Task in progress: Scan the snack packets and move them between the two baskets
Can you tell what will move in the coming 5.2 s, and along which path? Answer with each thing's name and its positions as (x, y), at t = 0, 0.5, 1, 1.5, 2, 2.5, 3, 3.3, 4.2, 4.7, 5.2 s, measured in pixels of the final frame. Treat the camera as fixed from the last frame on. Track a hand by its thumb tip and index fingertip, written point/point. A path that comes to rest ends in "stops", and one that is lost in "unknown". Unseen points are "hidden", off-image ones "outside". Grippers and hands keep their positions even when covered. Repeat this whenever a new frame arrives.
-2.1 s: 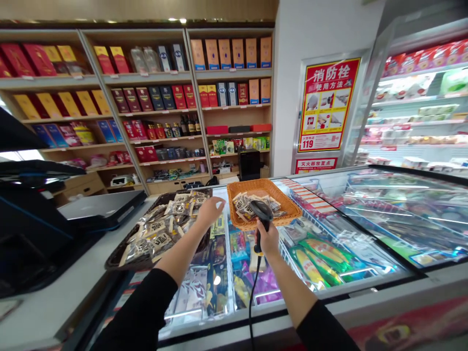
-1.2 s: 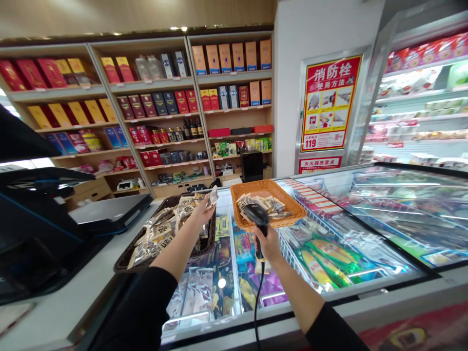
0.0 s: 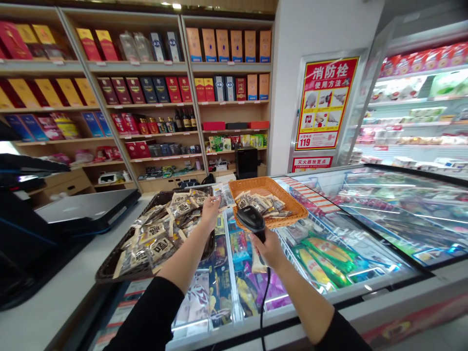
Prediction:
black handheld barcode scanner: (254, 224) (252, 226) (251, 225) (253, 226) (254, 226) (255, 227) (254, 226) (255, 226) (258, 224) (267, 220) (273, 217)
small clear snack packet: (218, 199) (224, 198) (223, 198) (223, 198) (223, 198) (222, 199) (222, 197) (230, 201) (224, 197) (224, 197) (249, 206)
left hand: (223, 196)/(218, 200) (227, 200)/(219, 201) (225, 200)/(219, 202) (225, 200)/(218, 202) (225, 200)/(218, 202) (224, 200)/(218, 202) (224, 200)/(220, 203) (231, 205)/(225, 205) (226, 201)/(226, 198) (227, 201)/(227, 195) (250, 214)/(245, 206)
right hand: (250, 234)/(252, 238) (249, 236)/(250, 239) (250, 235)/(251, 242) (250, 233)/(254, 242) (251, 234)/(254, 242) (252, 235)/(256, 244) (252, 233)/(256, 244) (253, 232)/(256, 242) (254, 233)/(257, 240) (263, 225)/(261, 229) (268, 219)/(266, 222)

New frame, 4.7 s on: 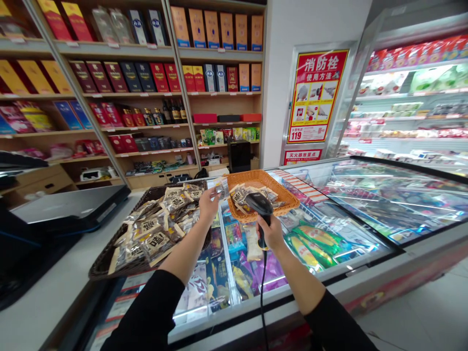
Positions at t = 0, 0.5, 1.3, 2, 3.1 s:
black handheld barcode scanner: (261, 212) (266, 208) (262, 214) (261, 214) (250, 219)
small clear snack packet: (219, 191) (243, 199) hidden hidden hidden
small clear snack packet: hidden hidden (184, 212) (193, 210) (216, 198)
left hand: (222, 195)/(221, 189) (244, 206)/(239, 199) (201, 218)/(186, 217) (204, 215)/(196, 206) (222, 196)/(218, 192)
right hand: (257, 216)/(256, 220) (262, 210)/(260, 214) (257, 215)/(258, 223) (256, 216)/(257, 223) (248, 227)/(250, 230)

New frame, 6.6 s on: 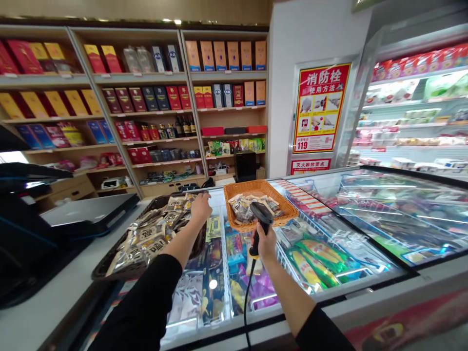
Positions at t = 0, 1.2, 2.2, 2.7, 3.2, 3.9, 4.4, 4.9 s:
black handheld barcode scanner: (262, 219) (249, 224) (248, 223) (248, 224) (253, 223) (241, 230) (243, 229) (245, 229)
small clear snack packet: hidden (223, 215) (230, 217) (230, 219) (233, 216) (218, 203) (218, 204) (212, 206)
left hand: (209, 207)/(211, 200) (220, 207)/(221, 202) (229, 218)/(224, 199) (231, 217)/(230, 210) (233, 218)/(234, 213) (218, 202)/(219, 203) (217, 202)/(217, 203) (214, 201)/(214, 202)
right hand: (257, 222)/(255, 224) (245, 231)/(247, 239) (243, 231)/(246, 240) (244, 230)/(244, 229) (252, 226)/(246, 225) (238, 239)/(242, 247) (239, 238)/(243, 249) (241, 235)/(245, 249)

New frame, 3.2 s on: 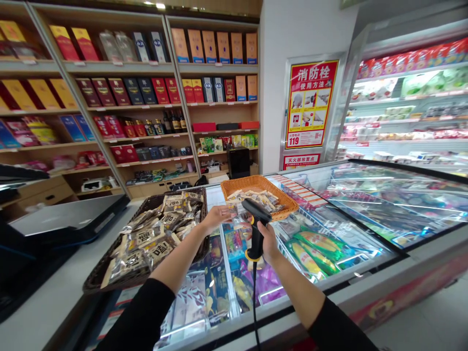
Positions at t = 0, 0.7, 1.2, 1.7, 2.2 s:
black handheld barcode scanner: (257, 218) (245, 226) (247, 225) (249, 224) (262, 216)
small clear snack packet: (235, 213) (218, 200) (218, 201) (212, 203) (212, 201)
left hand: (237, 214)/(236, 210) (219, 199)/(218, 200) stops
right hand: (258, 221)/(250, 221) (243, 235)/(247, 243) (243, 234)/(249, 245) (246, 231)/(250, 245) (258, 219)/(256, 226)

